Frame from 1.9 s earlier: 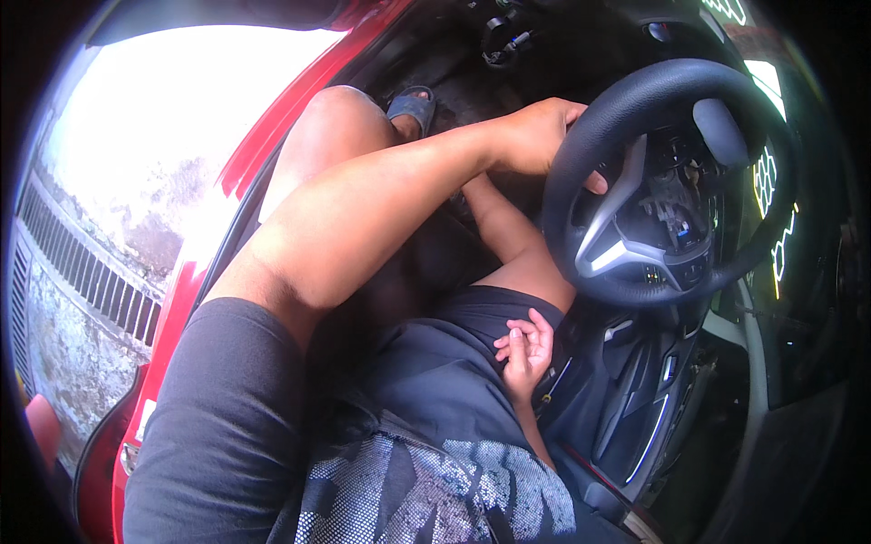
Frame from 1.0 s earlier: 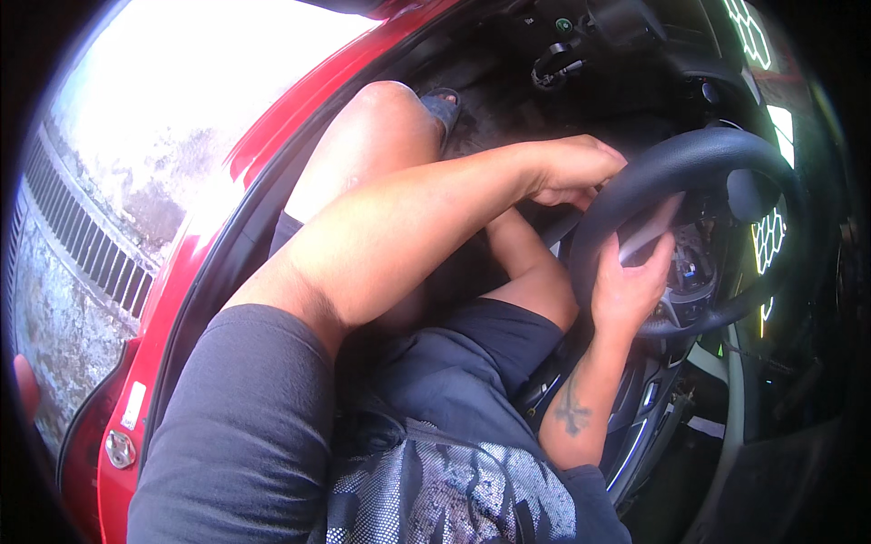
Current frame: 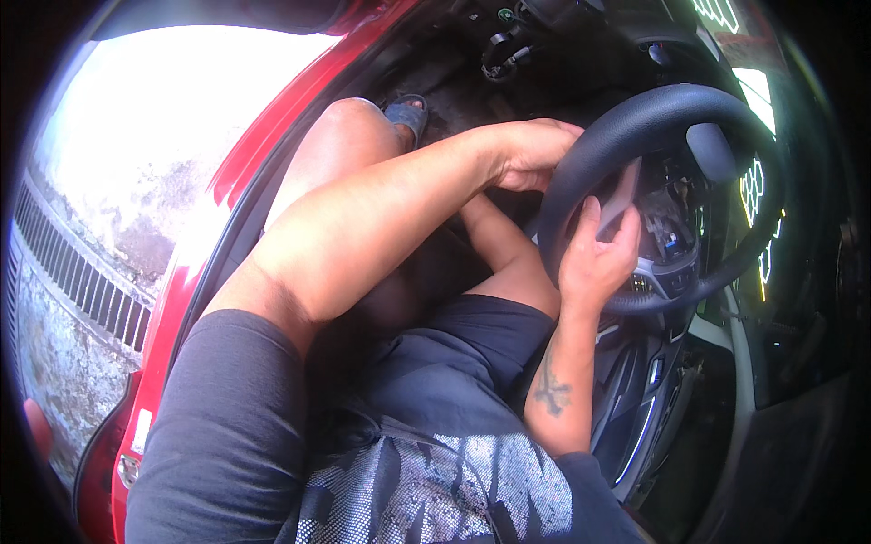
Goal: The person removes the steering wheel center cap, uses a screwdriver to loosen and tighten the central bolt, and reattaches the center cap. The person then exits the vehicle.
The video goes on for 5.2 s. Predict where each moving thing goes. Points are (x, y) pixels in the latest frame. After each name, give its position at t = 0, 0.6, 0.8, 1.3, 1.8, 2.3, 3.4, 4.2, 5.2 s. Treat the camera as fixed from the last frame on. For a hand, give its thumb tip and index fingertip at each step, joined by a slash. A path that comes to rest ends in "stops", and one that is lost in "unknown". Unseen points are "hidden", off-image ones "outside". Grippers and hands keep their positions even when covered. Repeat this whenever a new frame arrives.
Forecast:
left hand: (610, 153)/(610, 163) (606, 151)/(610, 171) (606, 147)/(609, 173) (608, 156)/(608, 165) (613, 155)/(617, 170) (616, 160)/(615, 177) (599, 162)/(601, 176) (554, 116)/(553, 150) (610, 200)/(639, 110)
right hand: (594, 197)/(620, 191) (588, 197)/(629, 189) (580, 194)/(629, 186) (595, 189)/(630, 187) (607, 177)/(633, 189) (579, 207)/(612, 209) (578, 218)/(617, 204) (647, 292)/(677, 281) (630, 293)/(642, 275)

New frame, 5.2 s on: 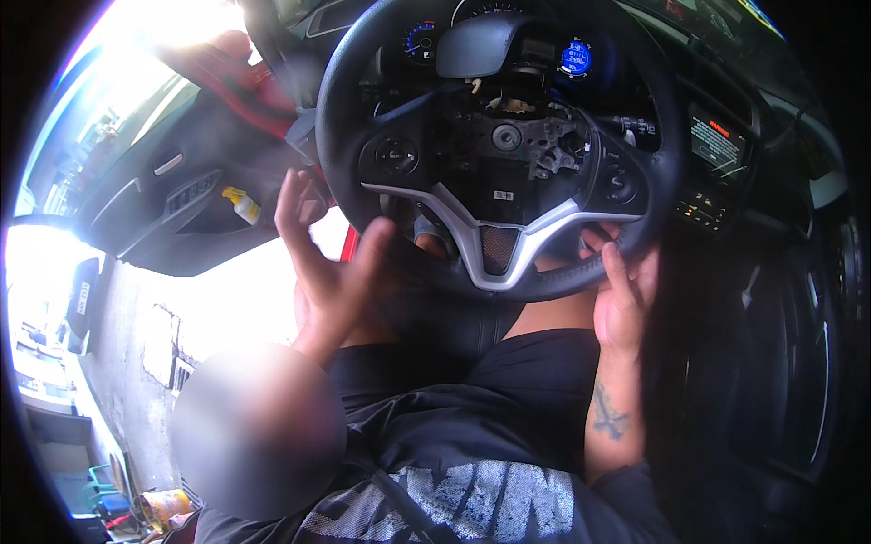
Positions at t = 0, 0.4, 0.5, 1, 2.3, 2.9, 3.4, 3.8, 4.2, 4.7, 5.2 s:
black steering wheel center cap with red Honda emblem: (493, 49) (493, 49) (493, 49) (493, 49) (493, 49) (506, 41) (510, 48) (508, 48) (512, 50) (516, 35) (524, 36)
left hand: (392, 227)/(328, 175) (469, 300)/(454, 272) (457, 296)/(426, 273) (477, 269)/(458, 245) (386, 179)/(357, 147) (528, 53)/(464, 21) (548, 41)/(484, 19) (528, 35)/(467, 19) (534, 43)/(483, 26) (534, 44)/(513, 26) (508, 22)/(513, 27)
right hand: (607, 248)/(634, 212) (528, 275)/(567, 245) (523, 279)/(549, 249) (518, 278)/(531, 256) (630, 211)/(661, 182) (611, 215)/(651, 190) (612, 213)/(653, 190) (614, 236)/(686, 209) (556, 21)/(566, 31) (561, 14)/(550, 16) (580, 33)/(570, 33)

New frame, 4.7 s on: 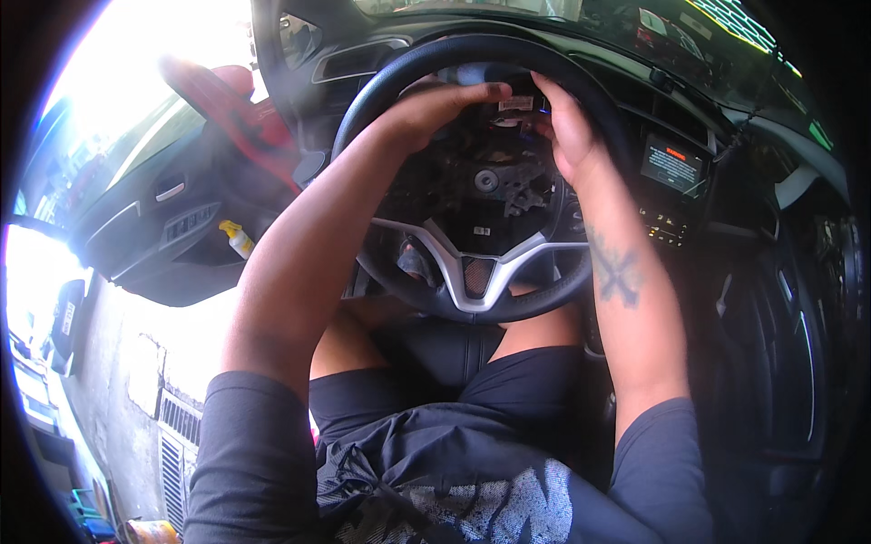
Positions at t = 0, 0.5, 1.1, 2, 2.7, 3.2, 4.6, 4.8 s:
black steering wheel center cap with red Honda emblem: (494, 90) (501, 91) (498, 103) (525, 173) (523, 192) (532, 199) (543, 231) (548, 222)
left hand: (508, 100)/(491, 81) (488, 83)/(492, 83) (492, 99)/(495, 69) (414, 153)/(430, 151) (467, 250)/(436, 192) (460, 250)/(433, 190) (472, 289)/(459, 224) (479, 283)/(468, 215)
right hand: (532, 72)/(522, 71) (546, 89)/(538, 87) (547, 101)/(549, 93) (545, 213)/(586, 189) (514, 262)/(536, 240) (499, 271)/(529, 254) (511, 310)/(525, 286) (535, 306)/(555, 269)

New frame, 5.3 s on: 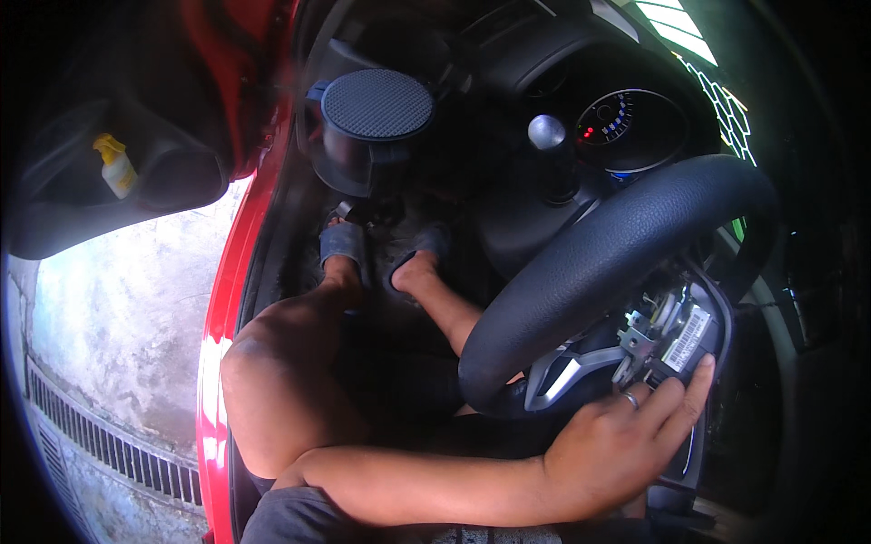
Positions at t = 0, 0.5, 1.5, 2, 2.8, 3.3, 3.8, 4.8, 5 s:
black steering wheel center cap with red Honda emblem: (687, 333) (658, 333) (633, 315) (613, 296) (627, 306) (618, 307) (614, 299) stops
left hand: (655, 422)/(702, 351) (623, 422)/(668, 356) (574, 387)/(678, 272) (546, 355)/(670, 250) (551, 333)/(686, 252) (680, 292)/(635, 233) (673, 314)/(679, 213) (598, 359)/(696, 319) (587, 362)/(690, 330)
right hand: (611, 413)/(621, 368) (606, 402)/(621, 358) (604, 391)/(656, 364) (602, 372)/(673, 343) (645, 354)/(706, 336) (592, 343)/(693, 274) (627, 375)/(721, 323) (643, 413)/(667, 395) (673, 438)/(692, 426)

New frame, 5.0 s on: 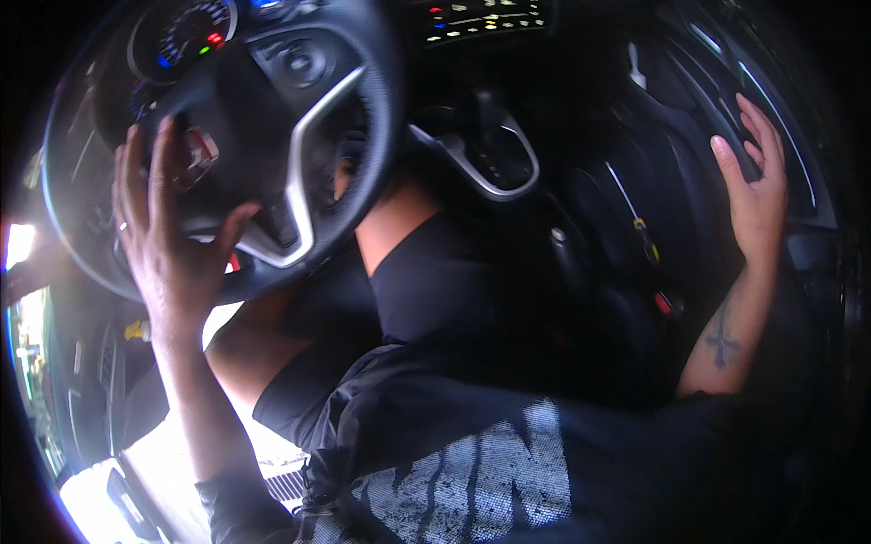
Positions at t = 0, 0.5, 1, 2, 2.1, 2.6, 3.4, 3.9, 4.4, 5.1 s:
left hand: (239, 199)/(168, 112) (270, 174)/(182, 72) (273, 175)/(183, 78) (351, 283)/(290, 225) (373, 297)/(329, 247) (483, 303)/(484, 259) (363, 321)/(377, 330) (222, 326)/(254, 339) (152, 377)/(167, 371) (130, 430)/(137, 423)
right hand: (716, 134)/(734, 97) (708, 176)/(722, 145) (669, 184)/(672, 157) (568, 244)/(561, 238) (566, 239)/(560, 233) (507, 294)/(506, 280) (489, 269)/(483, 267) (459, 308)/(461, 303) (479, 296)/(475, 285) (61, 399)/(52, 400)

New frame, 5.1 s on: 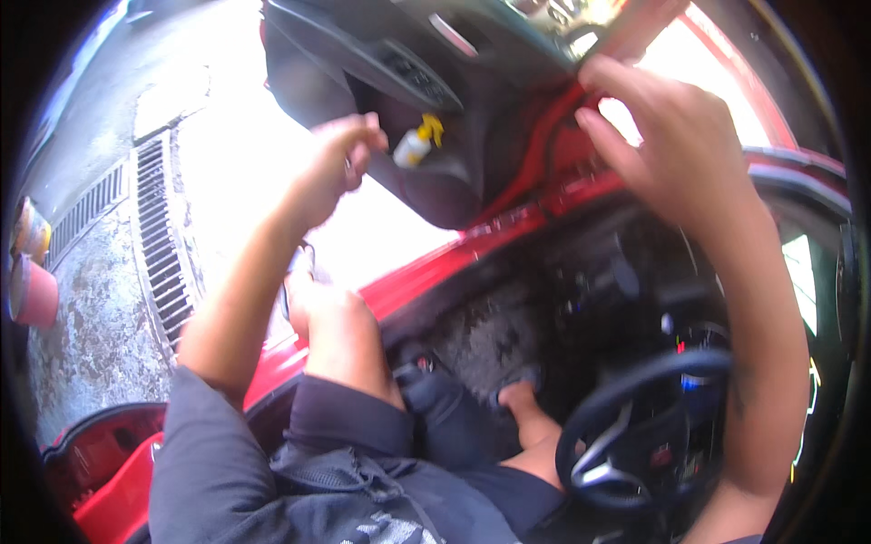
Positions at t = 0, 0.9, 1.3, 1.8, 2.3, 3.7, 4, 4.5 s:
left hand: (373, 122)/(379, 143) (240, 264)/(239, 295) (228, 238)/(226, 295) (41, 275)/(59, 306) unknown
right hand: (610, 125)/(614, 89) (698, 13)/(675, 1) unknown

